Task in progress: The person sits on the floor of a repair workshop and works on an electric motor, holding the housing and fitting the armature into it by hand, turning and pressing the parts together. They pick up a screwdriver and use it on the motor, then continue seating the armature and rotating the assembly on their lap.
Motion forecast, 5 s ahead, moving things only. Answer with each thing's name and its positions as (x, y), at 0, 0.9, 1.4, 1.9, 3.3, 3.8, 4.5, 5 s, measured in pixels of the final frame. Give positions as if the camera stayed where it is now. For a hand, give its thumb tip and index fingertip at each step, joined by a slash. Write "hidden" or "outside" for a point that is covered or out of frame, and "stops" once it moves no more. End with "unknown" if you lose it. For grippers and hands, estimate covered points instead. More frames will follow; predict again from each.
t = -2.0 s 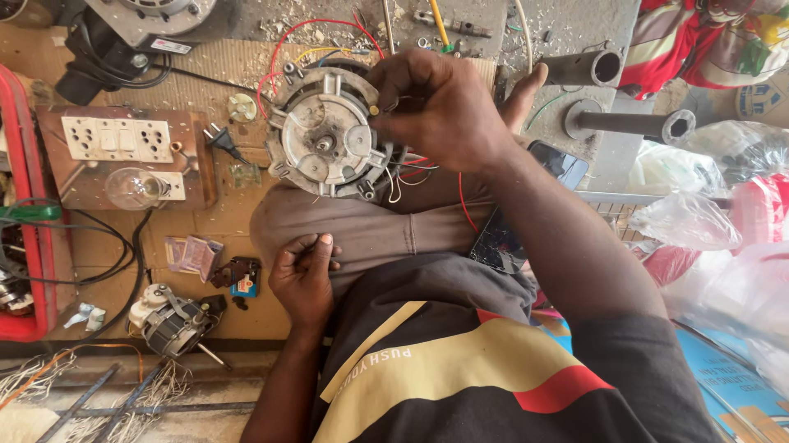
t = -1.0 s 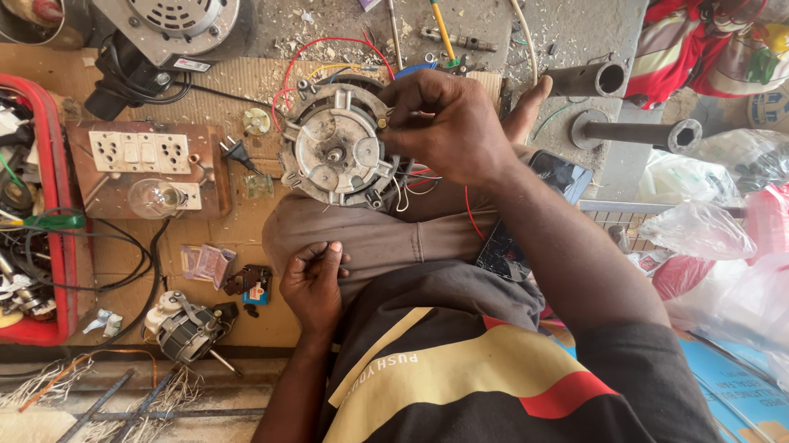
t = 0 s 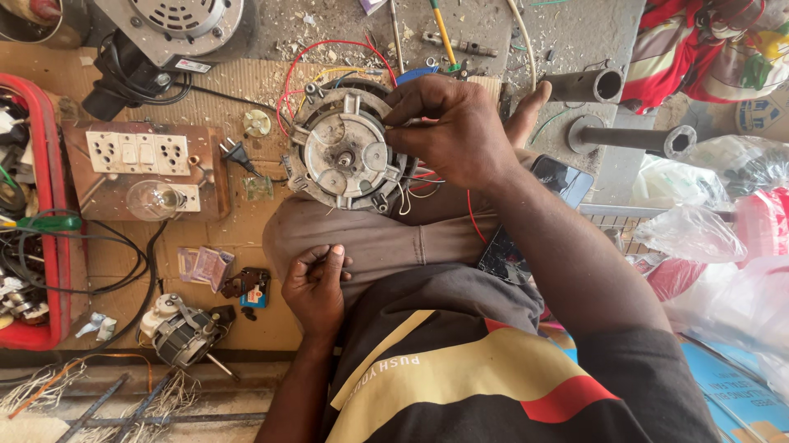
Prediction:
electric motor with silver end cover and wires: (345, 151) (345, 151) (345, 151) (345, 151) (345, 151) (345, 151) (345, 151) (272, 198)
folded purple banknote: (371, 6) (371, 6) (371, 6) outside (124, 314) (95, 315) stops
black smartphone: (535, 219) (535, 219) (535, 219) (535, 219) (535, 219) (466, 273) (446, 267) (446, 267)
left hand: (337, 252)/(329, 249) (328, 262)/(320, 259) (321, 259)/(313, 257) (300, 247)/(296, 248) (128, 327)/(152, 315) (162, 322)/(169, 310) (198, 329)/(179, 288) (216, 357)/(218, 267)
right hand: (389, 137)/(389, 122) (402, 140)/(391, 110) (363, 51)/(361, 42) (333, 14)/outside (500, 305)/(569, 256) (437, 312)/(529, 266) (375, 270)/(355, 200) (297, 229)/(272, 182)

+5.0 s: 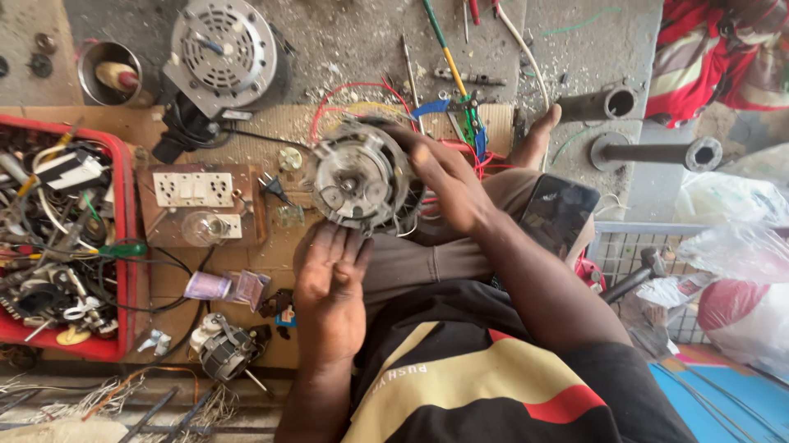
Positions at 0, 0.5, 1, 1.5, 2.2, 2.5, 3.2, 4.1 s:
electric motor with silver end cover and wires: (357, 180) (349, 183) (334, 192) (342, 184) (333, 164) (333, 164) (359, 167) (342, 161)
folded purple banknote: (207, 285) (207, 285) (207, 285) (207, 285) (172, 282) (190, 277) (198, 283) (198, 283)
left hand: (347, 268)/(334, 209) (357, 206)/(316, 141) (371, 231)/(298, 152) (364, 213)/(303, 141) (163, 280)/(155, 280) (146, 297)/(142, 301) (333, 232)/(324, 220) (321, 225)/(314, 218)
right hand: (420, 150)/(384, 127) (397, 306)/(394, 247) (379, 331)/(363, 252) (420, 310)/(395, 250) (659, 176)/(617, 167) (632, 180)/(594, 180) (460, 79)/(459, 67) (411, 110)/(427, 101)

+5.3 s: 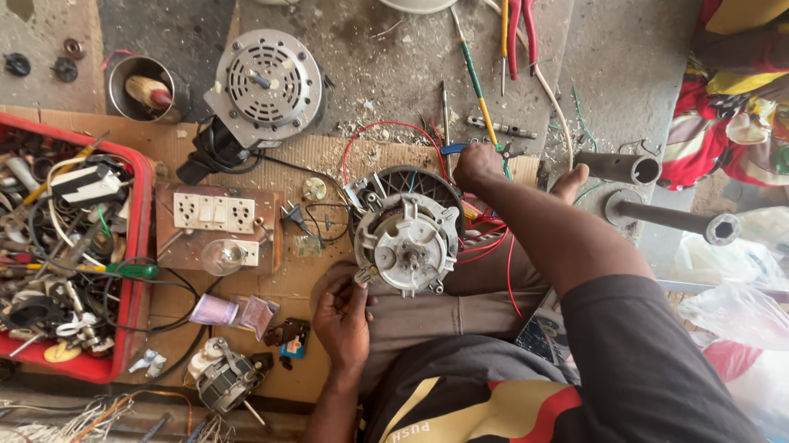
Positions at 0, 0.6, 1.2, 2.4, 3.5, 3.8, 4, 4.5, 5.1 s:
electric motor with silver end cover and wires: (408, 246) (399, 266) (399, 266) (404, 291) (365, 259) (378, 255) (389, 265) (421, 279) (401, 292)
left hand: (362, 286)/(355, 278) (331, 298)/(346, 296) (417, 364)/(419, 351) (466, 325)/(407, 278) (400, 296)/(361, 240) (411, 292)/(378, 233) (425, 301)/(394, 246) (462, 322)/(429, 262) (442, 365)/(379, 283)
right hand: (461, 164)/(465, 165) (512, 127)/(503, 118) (457, 371)/(454, 356) (466, 289)/(453, 286) (483, 263)/(467, 239) (478, 268)/(463, 246) (475, 269)/(461, 247) (501, 276)/(486, 265) (586, 357)/(673, 299)

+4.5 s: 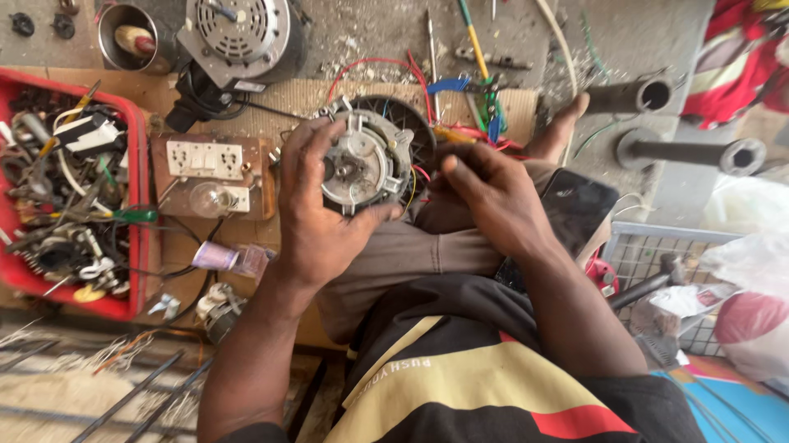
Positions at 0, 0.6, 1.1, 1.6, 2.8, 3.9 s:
electric motor with silver end cover and wires: (357, 165) (328, 171) (329, 171) (322, 163) stops
black smartphone: (570, 215) (570, 215) (543, 242) (529, 240) outside hidden
left hand: (398, 208)/(338, 123) (364, 240)/(283, 143) (359, 243)/(287, 146) (272, 233)/(249, 170) (240, 206)/(248, 185) (252, 115)/(283, 75)
right hand: (449, 165)/(437, 158) (554, 263)/(657, 195) (509, 279)/(621, 225) (600, 192)/(580, 200) outside (450, 189)/(436, 182)

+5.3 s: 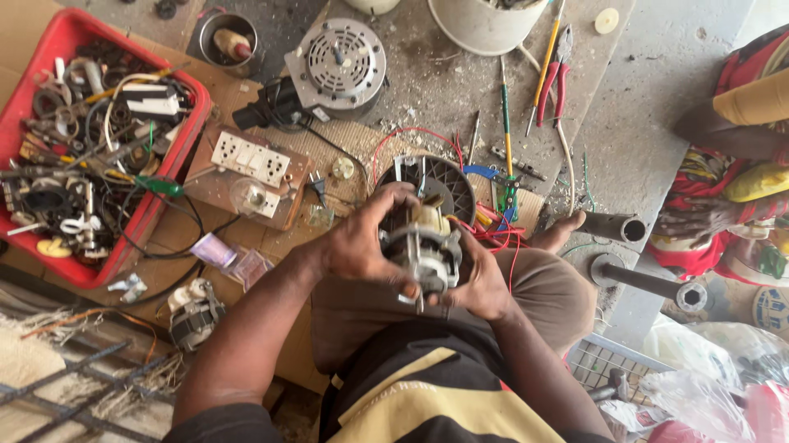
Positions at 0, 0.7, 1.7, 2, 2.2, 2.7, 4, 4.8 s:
electric motor with silver end cover and wires: (422, 244) (408, 251) (425, 266) (417, 229) (413, 210) (399, 196) (402, 172) (407, 200)
left hand: (411, 292)/(417, 199) (392, 307)/(389, 180) (444, 350)/(401, 212) (452, 334)/(398, 183) (437, 303)/(389, 163) (418, 258)/(368, 140) (409, 235)/(379, 139) (416, 264)/(409, 220)
right hand: (431, 303)/(441, 219) (427, 308)/(438, 220) (425, 302)/(426, 265) (420, 291)/(437, 198) (418, 268)/(434, 170) (411, 237)/(424, 174) (397, 223)/(421, 151) (430, 206)/(425, 181)

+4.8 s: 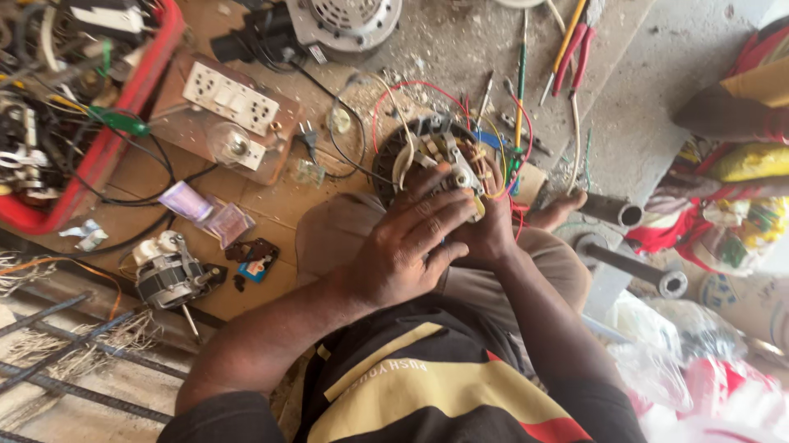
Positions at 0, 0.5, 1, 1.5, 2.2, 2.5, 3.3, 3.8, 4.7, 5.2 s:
electric motor with silver end cover and wires: (446, 175) (440, 181) (440, 175) (435, 183) (430, 178) (422, 178) (422, 178) (422, 178) (422, 178) (428, 184)
bent metal bracket: hidden hidden hidden hidden hidden (391, 43) (455, 300) (442, 327) (483, 255) hidden
left hand: (463, 249)/(470, 205) (460, 245)/(470, 211) (356, 152)/(347, 129) (413, 136)/(428, 117) (420, 121)/(429, 112) (378, 63)/(375, 53) (451, 309)/(462, 288) (450, 315)/(461, 314) (402, 274)/(409, 248) (432, 255)/(428, 188)
right hand: (469, 183)/(464, 154) (447, 232)/(470, 191) (449, 212)/(467, 177) (449, 228)/(464, 194) (487, 216)/(493, 194) (530, 195)/(537, 174) (459, 360)/(466, 270) (460, 367)/(460, 310) (463, 282)/(498, 241) (443, 253)/(483, 215)

